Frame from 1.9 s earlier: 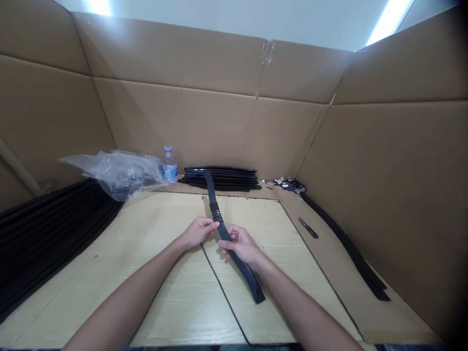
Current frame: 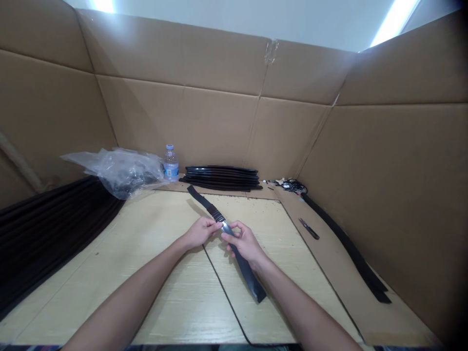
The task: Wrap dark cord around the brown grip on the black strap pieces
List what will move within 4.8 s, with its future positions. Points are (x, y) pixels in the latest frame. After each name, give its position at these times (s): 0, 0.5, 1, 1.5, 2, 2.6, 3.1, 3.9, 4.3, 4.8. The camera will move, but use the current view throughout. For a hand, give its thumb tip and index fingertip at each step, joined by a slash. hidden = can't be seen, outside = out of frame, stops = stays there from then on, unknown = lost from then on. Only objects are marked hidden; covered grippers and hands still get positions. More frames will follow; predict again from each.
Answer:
right hand: (222, 233)/(229, 230) (224, 231)/(225, 231) (220, 242)/(223, 236) (225, 227)/(227, 233) (220, 235)/(223, 236) (228, 225)/(226, 229) (220, 238)/(222, 233) (226, 228)/(228, 229) (222, 232)/(221, 232) (227, 226)/(225, 231)

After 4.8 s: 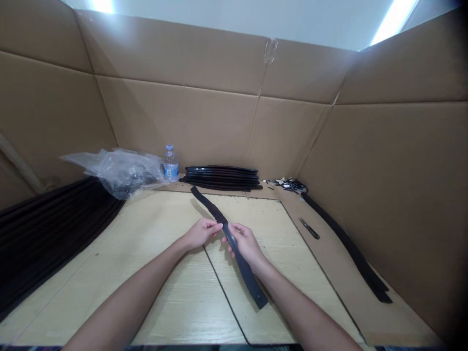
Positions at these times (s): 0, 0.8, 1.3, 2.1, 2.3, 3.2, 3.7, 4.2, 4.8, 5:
left hand: (224, 225)/(213, 236) (224, 226)/(215, 237) (225, 227)/(214, 237) (225, 227)/(215, 237) (226, 226)/(220, 239) (229, 226)/(224, 232) (231, 226)/(227, 235) (230, 224)/(223, 231) (234, 232)/(234, 230) (229, 231)/(230, 230)
right hand: (227, 225)/(225, 231) (221, 234)/(227, 235) (226, 229)/(231, 231) (221, 233)/(224, 236) (220, 233)/(226, 235) (230, 224)/(233, 231) stops

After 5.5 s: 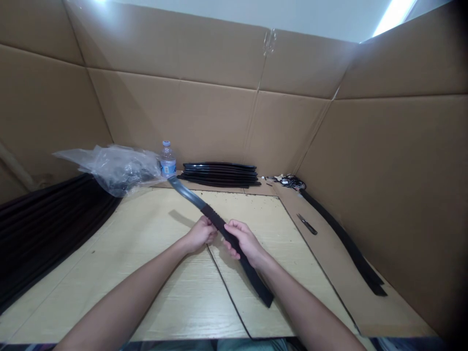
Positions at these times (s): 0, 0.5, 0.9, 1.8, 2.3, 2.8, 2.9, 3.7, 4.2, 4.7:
black strap with brown grip: (224, 229) (218, 231) (220, 232) (213, 247) (213, 248) (211, 252) (212, 251) (229, 223) (236, 225) (234, 223)
thin dark cord: (224, 283) (224, 282) (225, 283) (227, 287) (228, 287) (231, 292) (231, 291) (222, 283) (224, 283) (226, 287)
left hand: (222, 230)/(221, 226) (222, 226)/(221, 225) (224, 224)/(223, 226) (228, 226)/(226, 230) (230, 228)/(229, 231) (234, 231)/(230, 233) (232, 229)/(228, 232) (223, 225)/(223, 223) (228, 225)/(227, 226) (231, 222)/(228, 227)
right hand: (225, 225)/(229, 233) (218, 233)/(220, 237) (218, 239)/(213, 239) (218, 257)/(201, 258) (215, 259)/(200, 262) (212, 262)/(198, 267) (213, 259)/(199, 264) (230, 230)/(226, 239) (227, 225)/(234, 227) (233, 216)/(234, 225)

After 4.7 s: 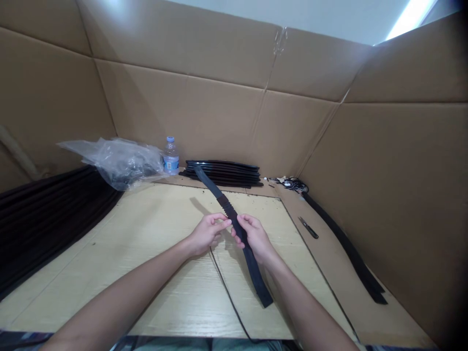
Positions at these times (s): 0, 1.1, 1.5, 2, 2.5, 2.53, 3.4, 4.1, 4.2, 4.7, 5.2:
black strap with brown grip: (235, 222) (234, 224) (236, 224) (233, 223) (235, 224) (235, 224) (235, 224) (231, 227) (231, 226) (228, 224) (224, 217)
left hand: (233, 221)/(230, 226) (232, 220)/(227, 229) (234, 220)/(232, 228) (232, 220)/(227, 229) (234, 219)/(228, 229) (234, 219)/(228, 229) (228, 215)/(221, 224) (227, 222)/(220, 228) (227, 221)/(220, 227) (225, 216)/(220, 222) (217, 208)/(211, 216)
right hand: (236, 215)/(236, 224) (234, 215)/(234, 227) (235, 214)/(237, 227) (233, 216)/(233, 228) (234, 215)/(233, 226) (234, 215)/(233, 226) (234, 217)/(235, 226) (225, 234)/(236, 233) (225, 232)/(237, 232) (228, 224)/(230, 222) (228, 225)/(229, 222)

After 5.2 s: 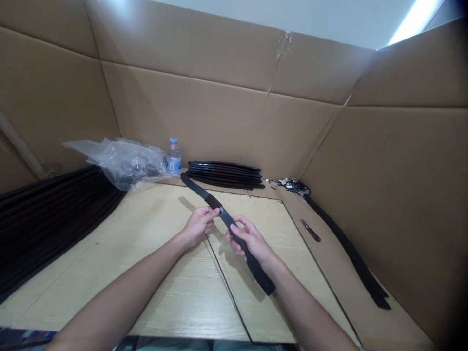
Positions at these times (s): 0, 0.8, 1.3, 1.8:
right hand: (232, 226)/(232, 223) (231, 238)/(234, 231) (226, 237)/(228, 232) (244, 216)/(250, 233)

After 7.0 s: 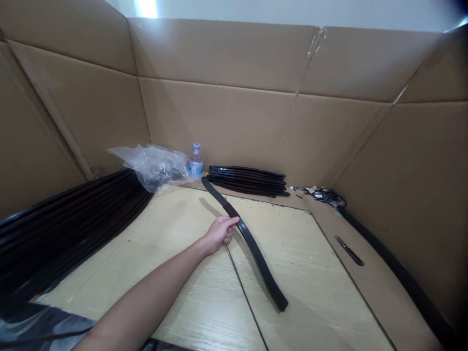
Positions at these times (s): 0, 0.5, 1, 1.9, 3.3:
black strap with brown grip: (242, 226) (241, 226) (241, 223) (252, 222) (241, 226)
thin dark cord: (244, 292) (243, 288) (242, 284) (250, 267) (239, 253)

